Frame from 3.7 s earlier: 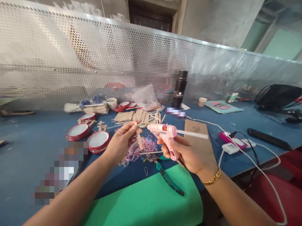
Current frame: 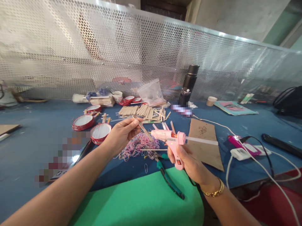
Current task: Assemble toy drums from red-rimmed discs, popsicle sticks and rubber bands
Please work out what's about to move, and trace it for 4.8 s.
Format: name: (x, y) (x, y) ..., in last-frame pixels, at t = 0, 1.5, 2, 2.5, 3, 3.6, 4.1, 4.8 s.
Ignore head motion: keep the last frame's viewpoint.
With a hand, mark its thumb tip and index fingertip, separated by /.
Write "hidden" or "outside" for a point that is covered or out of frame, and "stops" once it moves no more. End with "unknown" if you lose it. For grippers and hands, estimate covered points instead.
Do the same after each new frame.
pink hot glue gun: (172, 141) (185, 137) (191, 140) (193, 139) (196, 139) stops
flat wooden popsicle stick: (143, 129) (140, 123) (131, 117) (142, 130) (152, 120) (155, 117) (160, 115) (156, 115)
red-rimmed white disc: hidden hidden (128, 126) (128, 126) (128, 126) (129, 125) (145, 126) (150, 137)
left hand: (142, 121)/(141, 122) (136, 115)/(135, 116) (124, 108)/(125, 106) (141, 122)/(140, 123) (129, 119)/(127, 114) (130, 121)/(123, 120) (143, 128)/(140, 126) (146, 135)/(145, 134)
right hand: (177, 144)/(172, 160) (188, 143)/(181, 152) (196, 143)/(193, 139) (161, 128)/(161, 136) (151, 118)/(154, 122) (156, 114)/(158, 115) (160, 112)/(162, 114) (156, 114)/(159, 116)

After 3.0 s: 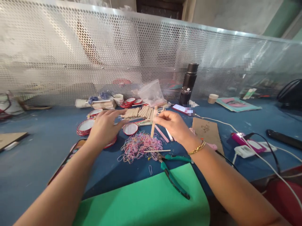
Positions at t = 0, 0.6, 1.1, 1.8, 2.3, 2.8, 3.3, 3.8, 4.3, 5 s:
flat wooden popsicle stick: (154, 122) (157, 119) (162, 116) (158, 117) (154, 120) (152, 121) (152, 121) (152, 121) (150, 119) (148, 119)
red-rimmed white disc: (130, 129) (132, 127) (148, 128) (153, 139) (152, 138) (152, 138) (152, 138) (151, 138) (151, 136) (149, 135)
left hand: (131, 122)/(129, 117) (132, 124)/(125, 123) (146, 130)/(142, 129) (148, 137)/(148, 136) (147, 135)/(147, 135) (145, 135)/(146, 135) (145, 135)/(146, 135) stops
right hand: (153, 120)/(156, 124) (157, 115)/(160, 117) (161, 114)/(164, 115) (157, 116)/(160, 117) (153, 121)/(156, 123) (151, 122)/(153, 125) (150, 124)/(153, 125) (150, 124)/(152, 125) (148, 126)/(150, 124) (150, 131)/(150, 124)

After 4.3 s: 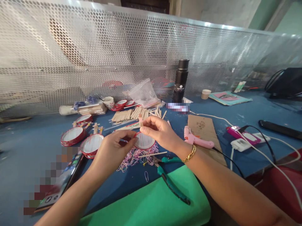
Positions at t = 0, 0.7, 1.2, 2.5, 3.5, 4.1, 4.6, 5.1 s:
flat wooden popsicle stick: (141, 122) (140, 122) (133, 117) (133, 116) (128, 116) stops
red-rimmed white disc: (145, 141) (143, 139) (138, 135) (139, 135) (132, 136) stops
left hand: (137, 138)/(139, 138) (136, 138)/(138, 139) (132, 134)/(131, 131) (133, 133)/(132, 132) (136, 135)/(129, 130) (136, 134)/(128, 128) stops
right hand: (139, 130)/(142, 128) (143, 135)/(142, 127) (146, 122)/(149, 115) (145, 135)/(143, 136) (142, 134)/(145, 138) (142, 134)/(146, 138) (142, 135)/(142, 134) (143, 136)/(141, 133)

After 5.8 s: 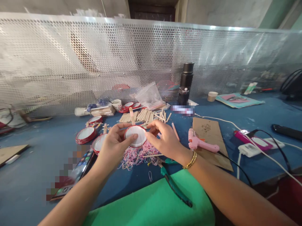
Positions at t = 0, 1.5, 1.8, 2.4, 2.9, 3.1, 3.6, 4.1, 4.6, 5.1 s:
red-rimmed white disc: (135, 136) hidden (116, 185) stops
thin wooden stick: (153, 156) hidden hidden hidden (132, 136) (129, 134) (120, 127) (128, 123) (137, 128) (138, 128)
green-handled cutting pliers: (167, 169) (167, 169) (167, 169) (162, 154) (162, 147) (155, 148) (138, 141) (155, 135) (151, 140) (152, 140)
left hand: (139, 133)/(131, 126) (145, 157)/(144, 148) (140, 136)/(142, 141) unknown
right hand: (146, 134)/(147, 130) (158, 150)/(156, 153) (168, 149)/(170, 145) (170, 142)/(171, 145) (172, 138)/(172, 140) (165, 142)/(167, 141) (136, 164)/(143, 130) (161, 159)/(153, 128) (160, 162)/(152, 133) (160, 159)/(152, 134)

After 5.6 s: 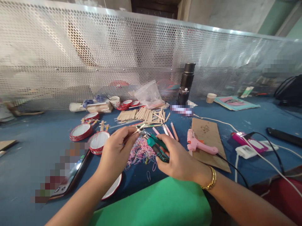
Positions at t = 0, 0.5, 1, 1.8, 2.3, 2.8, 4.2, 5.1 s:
thin wooden stick: (140, 128) (139, 129) (140, 129) (136, 131) (134, 126) (139, 128) stops
left hand: (137, 133)/(138, 137) (135, 133)/(136, 142) (136, 133)/(133, 146) (137, 135)/(134, 144) (132, 131)/(134, 132) (135, 132)/(136, 138) (135, 134)/(137, 140) (135, 132)/(135, 142)

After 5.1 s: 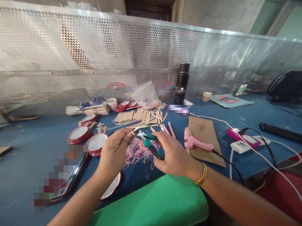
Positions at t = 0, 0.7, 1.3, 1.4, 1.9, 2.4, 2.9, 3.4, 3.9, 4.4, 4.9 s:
pink hot glue gun: (194, 142) (194, 142) (194, 142) (194, 142) (194, 142) (194, 142) (194, 142) (194, 142) (194, 142) (194, 142) (192, 133)
thin wooden stick: (135, 130) (136, 129) (140, 131) (143, 132) (148, 137) (148, 136) (148, 136) (148, 135) (149, 133) (146, 140) (146, 139)
green-handled cutting pliers: (149, 141) (149, 140) (192, 120) (190, 121) (192, 121) stops
left hand: (132, 133)/(132, 142) (132, 132)/(131, 142) (137, 134)/(138, 141) (138, 135)/(140, 141) (143, 139)/(143, 145) (140, 142)/(140, 150) (141, 144)/(143, 151) (143, 136)/(146, 132) (150, 141)/(150, 135) (150, 142)/(150, 138) (152, 143)/(146, 141)
right hand: (156, 156)/(151, 137) (157, 157)/(151, 136) (191, 124)/(189, 117) (190, 125)/(188, 119) (179, 115)/(173, 112) (149, 140)/(148, 145) (151, 144)/(149, 149) (161, 121)/(156, 120) (146, 137)/(153, 132) (143, 141)/(152, 137) (191, 135)/(186, 129)

